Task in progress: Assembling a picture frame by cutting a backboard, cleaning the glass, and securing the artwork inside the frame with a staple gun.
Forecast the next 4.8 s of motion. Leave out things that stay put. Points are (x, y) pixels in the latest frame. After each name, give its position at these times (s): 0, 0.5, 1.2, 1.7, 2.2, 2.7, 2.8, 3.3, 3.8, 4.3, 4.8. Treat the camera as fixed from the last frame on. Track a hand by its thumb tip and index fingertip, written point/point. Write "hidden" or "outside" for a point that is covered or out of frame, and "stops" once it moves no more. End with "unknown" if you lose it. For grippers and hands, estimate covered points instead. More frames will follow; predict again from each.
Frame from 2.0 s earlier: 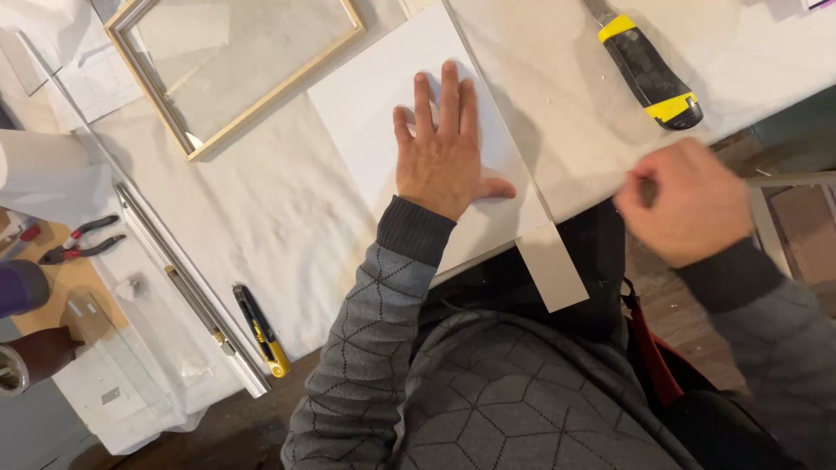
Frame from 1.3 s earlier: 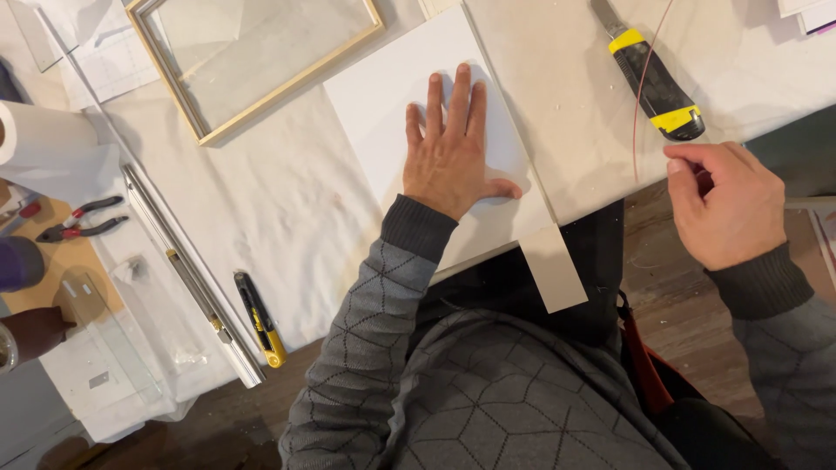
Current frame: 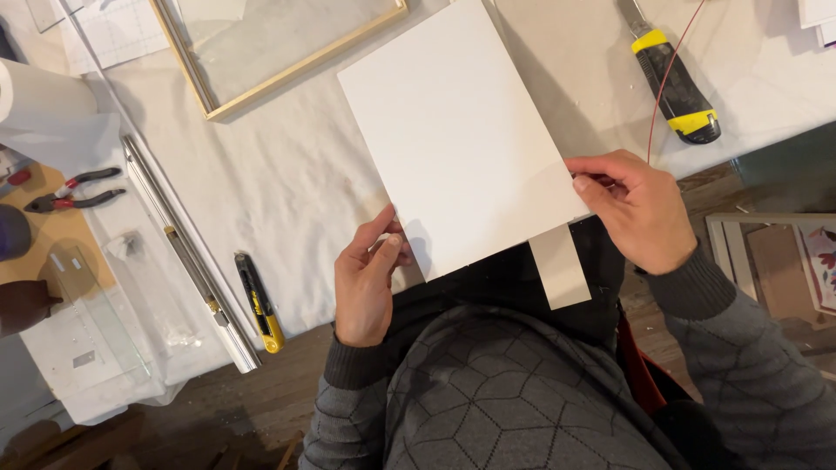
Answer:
red print of a yellow and blue figure: (457, 137) (446, 107) (497, 118) (486, 117) (472, 137) (488, 180) (474, 157) (465, 127) (433, 135) (434, 145) (448, 142)
flat brush with wooden handle: hidden hidden outside outside outside outside outside outside outside outside (412, 42)
left hand: (393, 239)/(394, 207) (403, 242)/(386, 204) (412, 239)/(409, 216) (413, 241)/(412, 217) (392, 253)/(388, 232) (329, 197)/(361, 164) (342, 193)/(357, 156) (341, 198)/(352, 157) (413, 278)/(405, 229) (424, 292)/(423, 266) (443, 288)/(443, 259)
right hand: (578, 182)/(570, 164) (580, 190)/(578, 170) (601, 178)/(607, 146) (601, 183)/(608, 139) (580, 191)/(583, 159) (583, 92)/(567, 53) (570, 92)/(564, 37) (576, 66)/(552, 44) (577, 69)/(551, 57) outside (439, 47)/(421, 33)

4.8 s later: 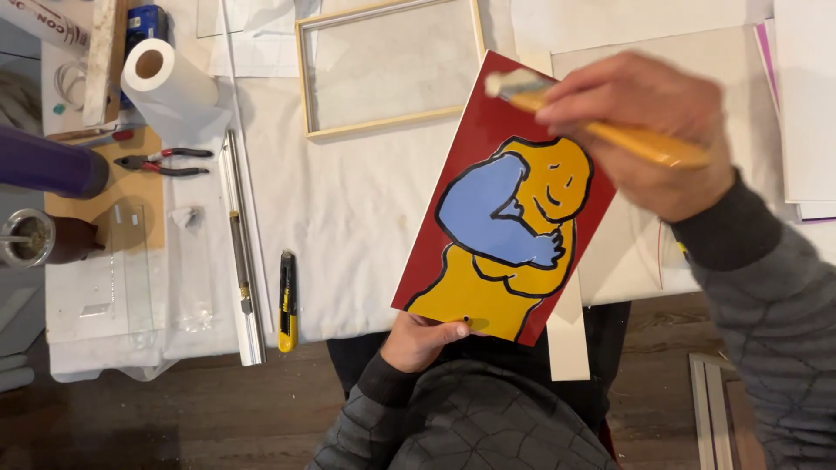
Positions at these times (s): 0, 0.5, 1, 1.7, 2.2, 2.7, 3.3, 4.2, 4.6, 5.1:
red print of a yellow and blue figure: (503, 206) (494, 193) (478, 185) (516, 197) (529, 190) (530, 202) (545, 195) (494, 192) (481, 180) (481, 160)
flat brush with wooden handle: (575, 117) (596, 370) (600, 295) (597, 203) (589, 134) (561, 199) (465, 320) (715, 139) (665, 204) (601, 312)
left hand: (465, 327)/(471, 301) (448, 321)/(452, 289) (438, 318)/(445, 290) (460, 330)/(464, 298) (470, 331)/(478, 304) (470, 331)/(472, 308) (465, 342)/(470, 317) (445, 317)/(448, 292) (440, 315)/(448, 293) (446, 294)/(451, 266)
right hand: (559, 130)/(554, 117) (595, 387)/(574, 390) (593, 306)/(564, 287) (585, 199)/(560, 186) (563, 142)/(547, 124) (589, 210)/(575, 198) (477, 346)/(448, 328) (701, 130)/(686, 115) (659, 260)/(592, 245) (613, 291)/(580, 278)

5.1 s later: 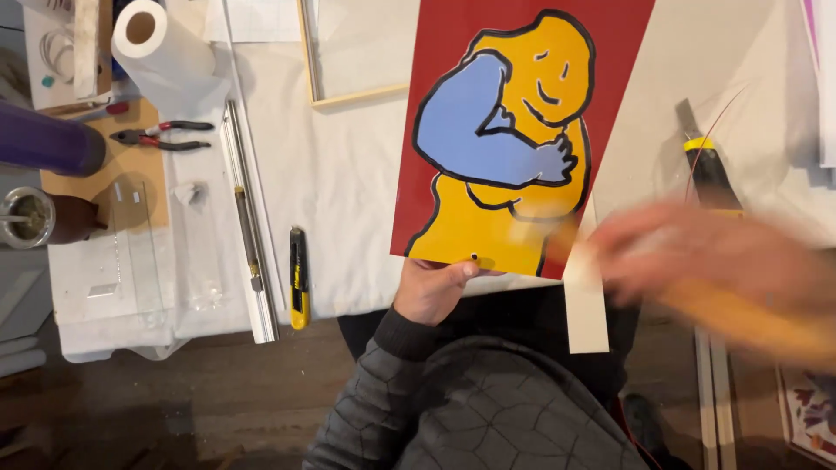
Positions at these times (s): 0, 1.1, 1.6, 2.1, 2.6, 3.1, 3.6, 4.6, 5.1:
red print of a yellow and blue figure: (509, 124) (537, 158) (540, 190) (505, 144) (496, 193) (500, 192) (507, 200) stops
flat brush with wooden handle: (647, 281) (733, 212) (725, 198) (722, 196) (681, 214) (647, 201) (645, 148) (355, 1) outside
left hand: (472, 266)/(476, 238) (454, 275)/(455, 238) (435, 226)/(442, 188) (335, 193)/(320, 149) (374, 215)/(362, 193) (395, 221)/(377, 195) (317, 113)/(301, 102) (258, 60)/(281, 65) (269, 55)/(288, 66)
right hand: (653, 261)/(616, 247) (767, 151)/(687, 157) (686, 174)/(689, 164) (688, 171)/(665, 166) (653, 194)/(643, 184) (612, 189)/(615, 180) (609, 136)/(607, 137) outside outside

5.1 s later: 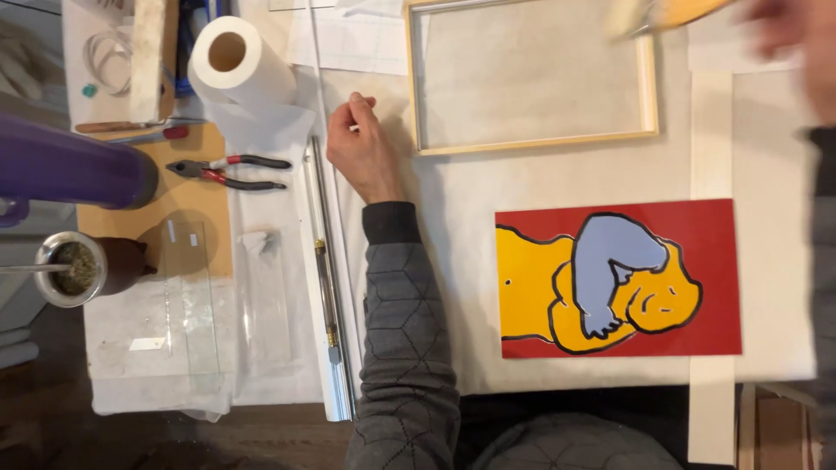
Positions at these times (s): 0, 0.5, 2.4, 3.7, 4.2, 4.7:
flat brush with wooden handle: (679, 10) hidden outside outside outside (835, 412)
wooden picture frame with glass: (532, 72) (532, 72) (672, 262) (665, 263) (716, 373) (649, 245)
left hand: (353, 95)/(369, 104) (400, 100)/(401, 108) outside/(397, 395) (398, 467)/(381, 399) outside/(394, 453) outside/(395, 432)
right hand: (726, 24)/(717, 39) (767, 126)/(761, 130) outside/(812, 331) outside/(805, 352) unknown

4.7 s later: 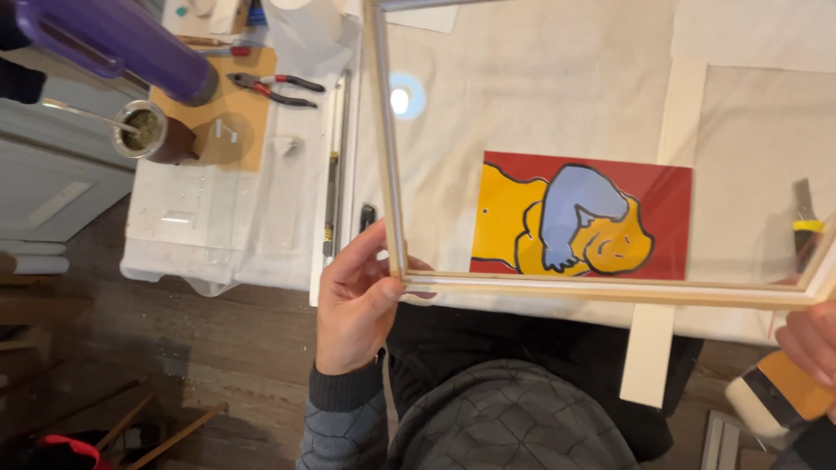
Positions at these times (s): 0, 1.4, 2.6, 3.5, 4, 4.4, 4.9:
flat brush with wooden handle: (786, 385) (780, 394) (700, 189) (678, 139) (769, 151) (760, 162) (760, 162)
wooden picture frame with glass: (614, 144) (576, 202) (568, 79) stops
left hand: (394, 288)/(390, 223) (388, 274)/(396, 228) (456, 113)/(458, 102) (472, 140)/(462, 105) (458, 130)/(444, 100) (445, 139)/(443, 109) (457, 237)/(454, 217)
right hand: (811, 306)/(773, 309) (746, 360)/(752, 314) (674, 138)/(672, 127) (664, 152)/(661, 154) (747, 124)/(794, 105) (734, 191)/(762, 166) (695, 271)/(705, 252)

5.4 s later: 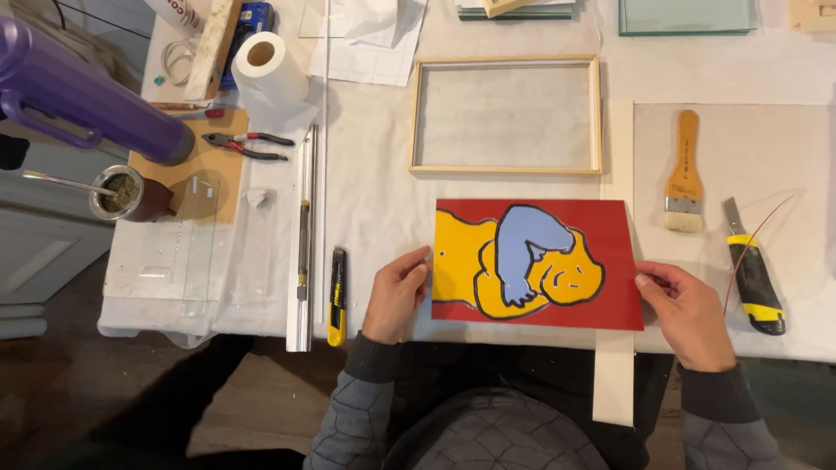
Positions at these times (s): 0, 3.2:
red print of a yellow and blue figure: (533, 261) (489, 150)
left hand: (423, 267)/(428, 247) (393, 63)/(401, 76)
right hand: (639, 279)/(635, 267) outside

